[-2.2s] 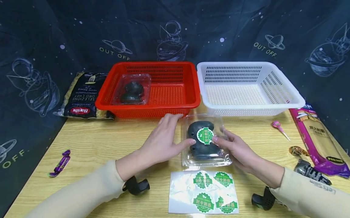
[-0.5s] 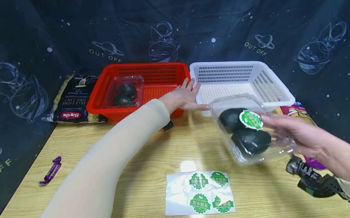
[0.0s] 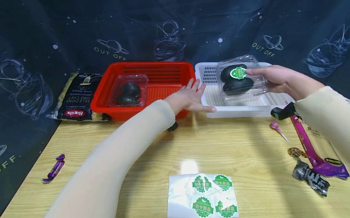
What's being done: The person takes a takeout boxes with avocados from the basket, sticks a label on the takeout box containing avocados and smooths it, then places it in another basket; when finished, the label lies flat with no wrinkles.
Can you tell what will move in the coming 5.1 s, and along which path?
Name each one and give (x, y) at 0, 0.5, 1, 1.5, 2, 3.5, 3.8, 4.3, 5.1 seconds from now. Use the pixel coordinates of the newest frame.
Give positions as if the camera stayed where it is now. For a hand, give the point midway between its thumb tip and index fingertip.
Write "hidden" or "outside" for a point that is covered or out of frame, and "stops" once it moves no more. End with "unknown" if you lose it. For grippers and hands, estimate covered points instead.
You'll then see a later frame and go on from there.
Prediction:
clear plastic box of avocados: (241, 79) (225, 85) (220, 90) (221, 94) (220, 94) (219, 91) stops
right hand: (240, 73) (221, 80) (221, 84) (223, 89) (224, 94) (213, 107) (205, 149) (201, 172) (196, 147)

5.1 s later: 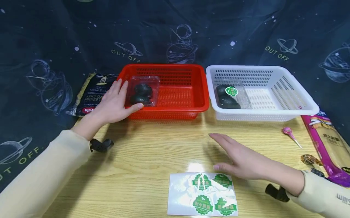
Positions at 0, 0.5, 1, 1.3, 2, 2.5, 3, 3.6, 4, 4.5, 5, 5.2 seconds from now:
clear plastic box of avocados: (142, 92) (142, 92) (142, 92) (141, 92) (140, 89) (141, 88) (143, 86) (166, 65) (201, 106) (206, 146) stops
left hand: (133, 96) (126, 95) (126, 95) unknown
right hand: (205, 148) (181, 91) (147, 79) (142, 86) (137, 89) (139, 88) (142, 80) (174, 61) (211, 98) (216, 138) (213, 139) (213, 140)

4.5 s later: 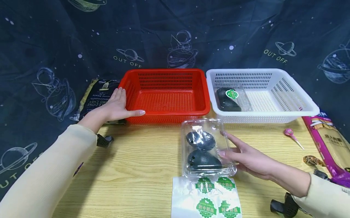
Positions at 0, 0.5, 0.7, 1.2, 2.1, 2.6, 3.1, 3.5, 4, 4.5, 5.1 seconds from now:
right hand: (217, 140) (214, 141) (213, 142) (213, 144) (214, 128) (212, 130) (219, 139) (219, 136) (217, 132) (217, 133) (214, 134)

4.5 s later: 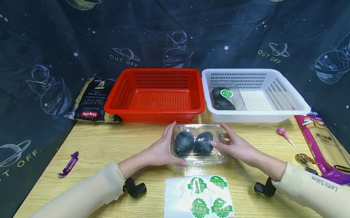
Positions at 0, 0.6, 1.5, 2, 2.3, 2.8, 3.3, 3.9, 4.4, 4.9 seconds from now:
round green label sticker: (197, 185) (197, 185) (197, 185) (197, 188) (200, 189) (198, 187) (197, 188) (200, 188) (202, 188) (204, 161)
right hand: (211, 131) (208, 133) (211, 174) (208, 183) (202, 183) (191, 183) (188, 185) (191, 184) (194, 184) (197, 155)

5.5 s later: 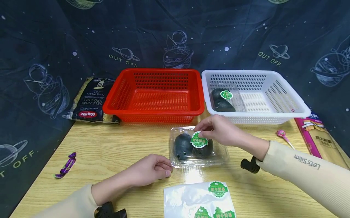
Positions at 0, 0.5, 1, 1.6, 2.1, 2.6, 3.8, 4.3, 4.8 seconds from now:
round green label sticker: (200, 140) (197, 141) (196, 140) (196, 141) (192, 141) hidden (195, 139) stops
left hand: (166, 167) (176, 143) (177, 145) unknown
right hand: (193, 134) (188, 136) (189, 138) (189, 138) (187, 148) (178, 153) (183, 151) (191, 154) (181, 159)

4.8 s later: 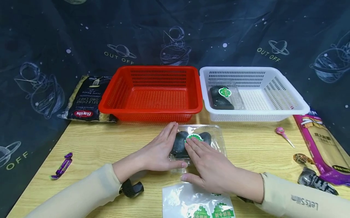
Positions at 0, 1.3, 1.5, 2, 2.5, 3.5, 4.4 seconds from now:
right hand: (179, 159) (185, 158) (178, 156) (184, 150) (187, 153) (199, 153) (191, 155)

